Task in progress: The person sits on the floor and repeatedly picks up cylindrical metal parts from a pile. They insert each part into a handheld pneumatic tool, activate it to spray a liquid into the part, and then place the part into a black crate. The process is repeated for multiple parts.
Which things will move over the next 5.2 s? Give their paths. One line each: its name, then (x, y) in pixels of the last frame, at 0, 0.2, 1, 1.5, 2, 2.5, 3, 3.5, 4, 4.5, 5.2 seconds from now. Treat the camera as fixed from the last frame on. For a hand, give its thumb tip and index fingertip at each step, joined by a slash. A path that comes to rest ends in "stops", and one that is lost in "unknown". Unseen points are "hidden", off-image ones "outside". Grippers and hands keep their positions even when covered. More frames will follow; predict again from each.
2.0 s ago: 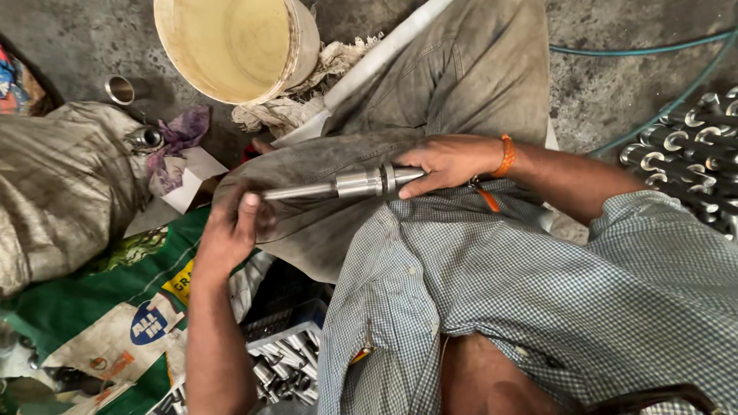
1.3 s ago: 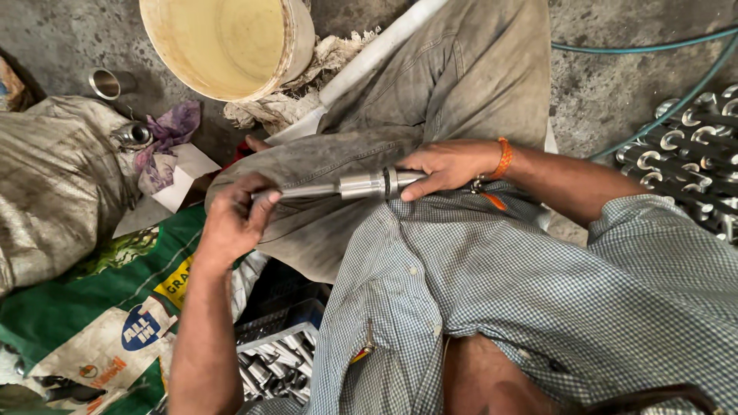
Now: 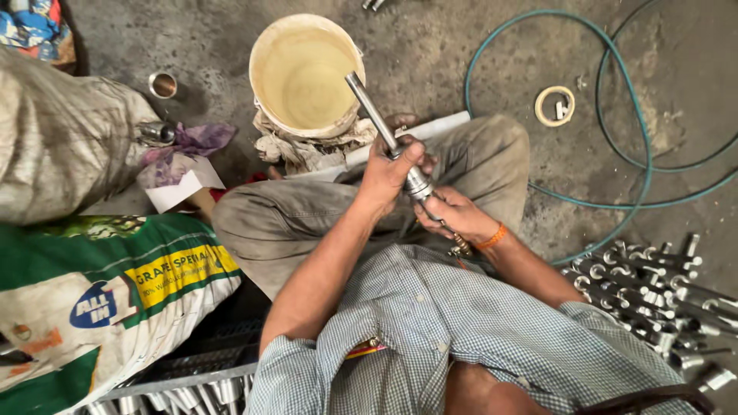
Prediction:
pneumatic tool with orange valve and hose: (429, 203) (448, 196) (445, 179) (374, 171) (331, 128) (334, 123) (325, 98) (327, 60) (311, 45) (282, 32) (305, 63)
cylindrical metal part with stem: (386, 133) (419, 118) (427, 96) (306, 98) (279, 73) (280, 72) (272, 64) (266, 45) (244, 34) (222, 30) (239, 44)
left hand: (424, 145)/(411, 119) (428, 192)/(392, 141) (407, 179)/(415, 160) (337, 123)/(352, 132) (303, 84)/(325, 93) (299, 79)/(328, 87) (287, 69)/(324, 68) (286, 58)/(319, 57) (271, 53)/(293, 54) (251, 42)/(271, 38) (247, 55)/(283, 46)
right hand: (433, 203)/(425, 218) (439, 183)/(434, 190) (434, 178)/(437, 199) (392, 167)/(391, 153) (330, 159)/(325, 108) (331, 152)/(324, 104) (324, 110)/(327, 83) (347, 42)/(319, 70) (344, 30)/(319, 72) (301, 11)/(299, 42) (329, 59)/(322, 92)

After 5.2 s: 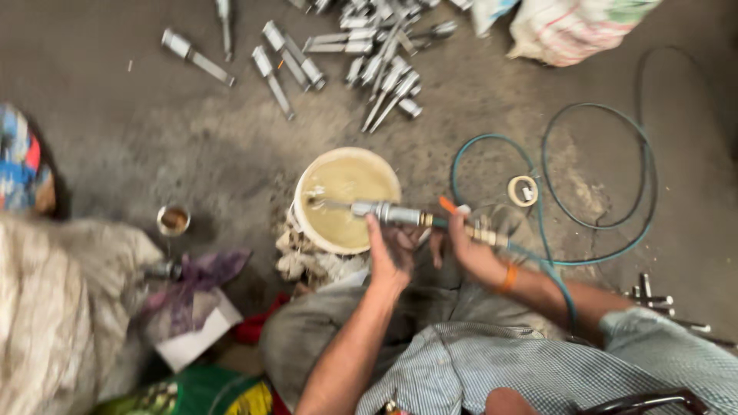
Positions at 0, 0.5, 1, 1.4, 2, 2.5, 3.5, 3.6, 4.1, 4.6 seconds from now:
pneumatic tool with orange valve and hose: (420, 218) (442, 288) (529, 332) (488, 289) (496, 277) (508, 278) (480, 270) (486, 271) (513, 250) (504, 253)
cylindrical metal part with stem: (354, 207) (385, 236) (518, 282) (464, 255) (475, 232) (502, 232) hidden hidden hidden hidden
left hand: (366, 217)/(396, 206) (394, 240)/(415, 249) (570, 338)/(568, 309) (494, 267)/(481, 258) (503, 273)/(467, 239) (521, 200)/(501, 198) (513, 76)/(493, 60) (505, 145)/(493, 138) outside outside
right hand: (449, 216)/(423, 236) (479, 310)/(500, 293) (542, 333)/(507, 346) (473, 299)/(473, 291) (480, 284)/(486, 280) (503, 291)/(498, 284) (481, 288)/(476, 278) (485, 287)/(483, 279) (505, 261)/(525, 267) (499, 269)/(508, 269)

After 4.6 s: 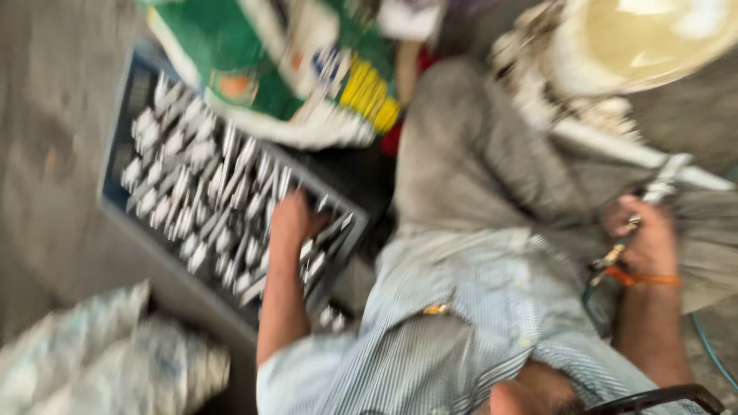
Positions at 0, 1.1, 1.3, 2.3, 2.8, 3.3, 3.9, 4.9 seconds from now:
pneumatic tool with orange valve and hose: (654, 196) (634, 199) (627, 196) (584, 240) (572, 241) (606, 230) (683, 236) (609, 128)
cylindrical metal part with stem: hidden hidden hidden (604, 167) (574, 170) (628, 147) outside (631, 27)
left hand: (330, 217)/(310, 194) (338, 150)/(318, 131) (373, 126)/(366, 108) (662, 182)/(696, 163) (602, 98)/(618, 43) (596, 119)/(612, 74) (625, 254)/(612, 227) (647, 66)/(645, 92)
right hand: (624, 203)/(633, 214) (607, 201)/(608, 204) (601, 198)/(603, 200) (560, 241)/(563, 234) (542, 228)/(555, 196) (573, 216)/(589, 199) (670, 218)/(678, 214) (577, 159)/(617, 122)

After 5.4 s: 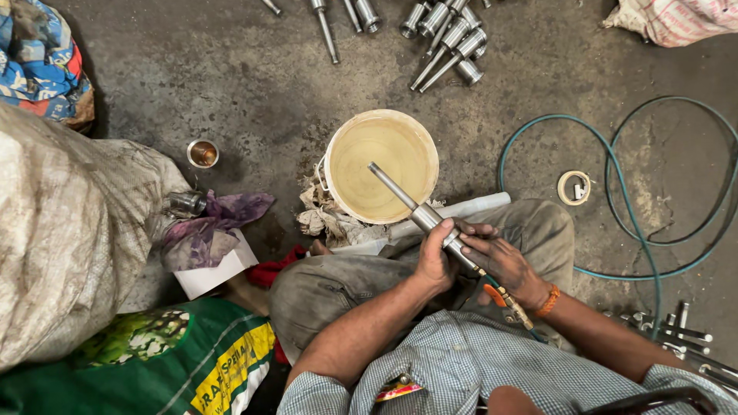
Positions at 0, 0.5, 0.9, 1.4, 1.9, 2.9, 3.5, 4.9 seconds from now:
pneumatic tool with orange valve and hose: (476, 267) (475, 262) (488, 246) (491, 227) (448, 201) (427, 190) (453, 269) (543, 304)
cylindrical metal part with stem: (417, 209) (415, 208) (419, 203) (413, 193) (383, 179) (365, 172) (397, 203) (526, 247)
left hand: (446, 223)/(470, 230) (439, 216)/(473, 220) (445, 217)/(472, 215) (442, 208)/(471, 208) (401, 189)/(444, 189) (385, 184)/(425, 183) (420, 224)/(443, 232) (537, 276)/(514, 240)
right hand: (476, 301)/(463, 250) (478, 298)/(466, 244) (517, 268)/(482, 226) (534, 234)/(479, 214) (472, 214)/(446, 193) (441, 202)/(433, 183) (494, 309)/(518, 298) (523, 308)/(527, 301)

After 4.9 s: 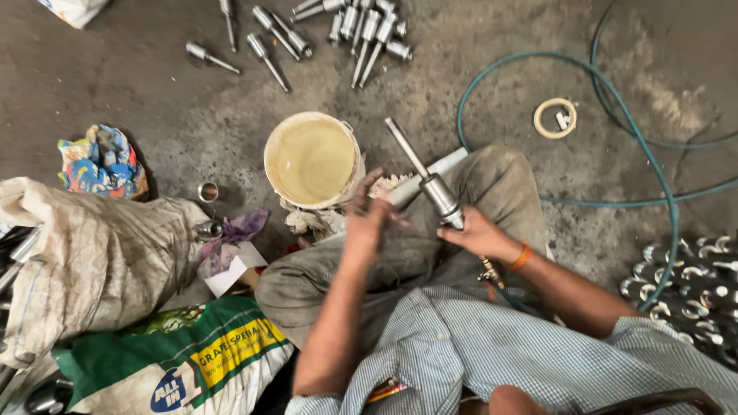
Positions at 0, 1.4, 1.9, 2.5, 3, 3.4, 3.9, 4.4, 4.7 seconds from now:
pneumatic tool with orange valve and hose: (459, 226) (452, 201) (463, 190) (458, 200) (453, 213) (435, 250) (430, 253) (430, 260) (427, 238)
cylindrical metal part with stem: hidden hidden hidden hidden hidden (268, 347) (366, 232) (373, 232) (372, 207)
left hand: (394, 194)/(385, 171) (305, 333)/(296, 324) outside outside outside (266, 344)/(269, 341) (395, 235)/(402, 214) (324, 218)/(312, 176) (320, 241)/(315, 188)
right hand: (437, 234)/(444, 227) (443, 217)/(442, 213) (451, 206)/(450, 199) (449, 214)/(454, 209) (446, 231)/(445, 224) (419, 264)/(418, 241) (418, 281)/(412, 263) (415, 278)/(403, 255) (406, 261)/(404, 242)

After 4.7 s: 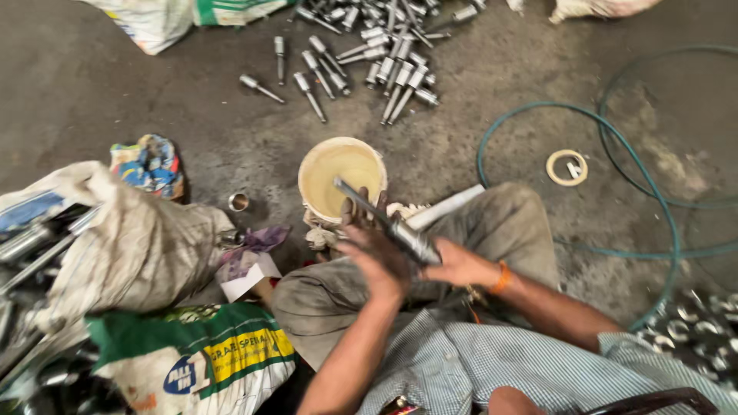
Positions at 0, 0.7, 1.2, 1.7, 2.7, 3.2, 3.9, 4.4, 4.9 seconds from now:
pneumatic tool with orange valve and hose: (438, 261) (472, 216) (472, 241) (426, 249) (384, 226) (380, 219) (381, 196) (378, 182) (374, 177)
cylindrical metal part with stem: (392, 225) (473, 161) (446, 184) (364, 203) (340, 192) (338, 190) (337, 181) (337, 174) (335, 175)
left hand: (346, 246)/(345, 202) (479, 298)/(473, 278) (441, 241)/(451, 224) (389, 215)/(404, 230) (358, 196)/(383, 194) (347, 191)/(381, 187) (349, 188)/(376, 179) (351, 183)/(375, 179) (346, 181)/(371, 175)
right hand: (418, 280)/(417, 264) (456, 215)/(460, 218) (459, 245)/(465, 250) (435, 255)/(431, 235) (389, 256)/(374, 215) (386, 238)/(373, 208) (387, 204)/(384, 186) (386, 178)/(378, 174) (378, 169)/(371, 173)

